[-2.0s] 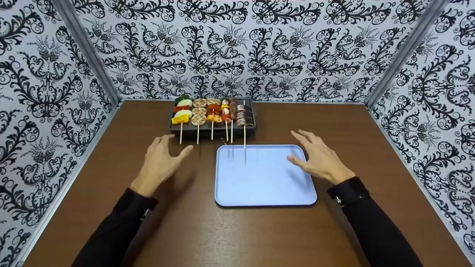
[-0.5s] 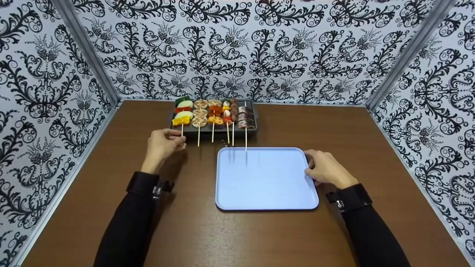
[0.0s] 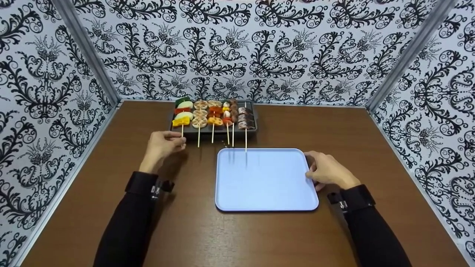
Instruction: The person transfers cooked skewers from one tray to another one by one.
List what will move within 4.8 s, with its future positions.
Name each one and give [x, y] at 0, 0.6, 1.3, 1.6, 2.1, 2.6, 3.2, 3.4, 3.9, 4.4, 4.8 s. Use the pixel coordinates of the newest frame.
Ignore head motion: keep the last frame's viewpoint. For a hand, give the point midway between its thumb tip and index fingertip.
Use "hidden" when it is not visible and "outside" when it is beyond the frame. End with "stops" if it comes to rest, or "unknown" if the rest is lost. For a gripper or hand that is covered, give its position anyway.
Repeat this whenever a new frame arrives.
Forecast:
pepper and onion skewer: [183, 115] [183, 115] [183, 112] [188, 110] [200, 111] [223, 118] [243, 130] [249, 135] [266, 147] [275, 154] [281, 160]
left hand: [185, 139] [185, 138] [185, 136] [188, 136] [199, 140] [220, 151] [238, 163] [244, 169] [261, 181] [272, 187] [281, 194]

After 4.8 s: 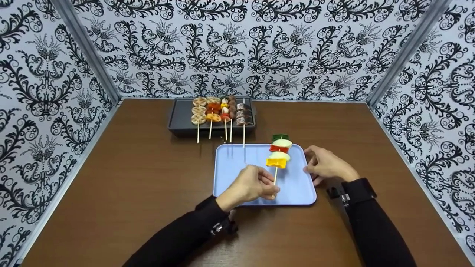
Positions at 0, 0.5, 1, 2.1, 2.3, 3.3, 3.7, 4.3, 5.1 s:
pepper and onion skewer: [279, 156] [286, 160] [292, 168] [296, 171] stops
left hand: [278, 189] [287, 194] [296, 200] [302, 206] [301, 204] [276, 166] [261, 150] [231, 132] [199, 118]

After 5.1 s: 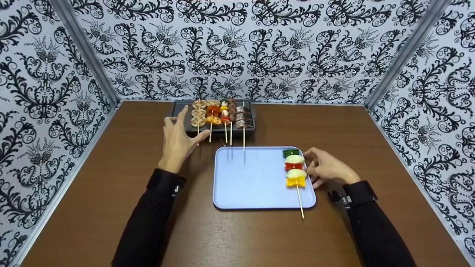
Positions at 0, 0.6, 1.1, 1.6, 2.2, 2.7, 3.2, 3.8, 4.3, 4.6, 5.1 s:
lotus root slice skewer: [198, 116] [198, 116] [198, 116] [198, 117] [196, 117] [194, 113] [195, 109] [201, 106] [206, 108] [211, 110] [220, 113]
left hand: [199, 121] [197, 126] [198, 134] [200, 140] [199, 141] [198, 137] [198, 134] [205, 133] [208, 135] [212, 138] [219, 142]

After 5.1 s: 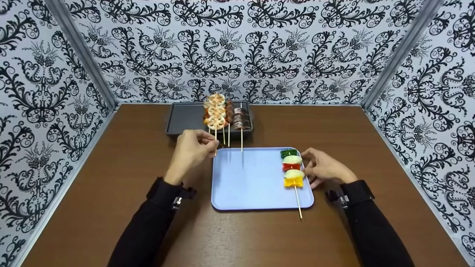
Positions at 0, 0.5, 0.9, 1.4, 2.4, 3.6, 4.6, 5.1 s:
lotus root slice skewer: [217, 115] [229, 121] [241, 128] [254, 140] [268, 158] [275, 168] stops
left hand: [217, 144] [228, 151] [239, 159] [251, 171] [266, 187] [279, 200] [281, 200] [274, 188]

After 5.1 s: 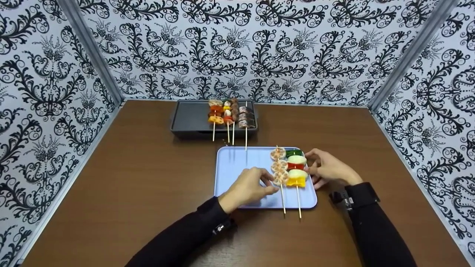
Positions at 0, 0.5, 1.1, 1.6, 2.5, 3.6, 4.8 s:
left hand: [277, 188] [272, 176] [265, 155] [243, 136] [218, 129] [216, 134] [216, 134]

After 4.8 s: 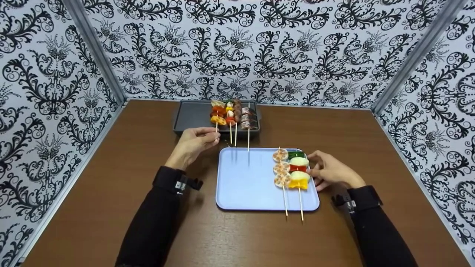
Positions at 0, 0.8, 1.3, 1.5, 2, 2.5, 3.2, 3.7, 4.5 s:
orange and red mixed skewer: [218, 114] [221, 109] [229, 109] [231, 110] [239, 113] [246, 117] [259, 129] [265, 141] [267, 154]
left hand: [218, 134] [221, 132] [227, 134] [229, 135] [236, 140] [242, 145] [254, 159] [261, 171] [266, 185]

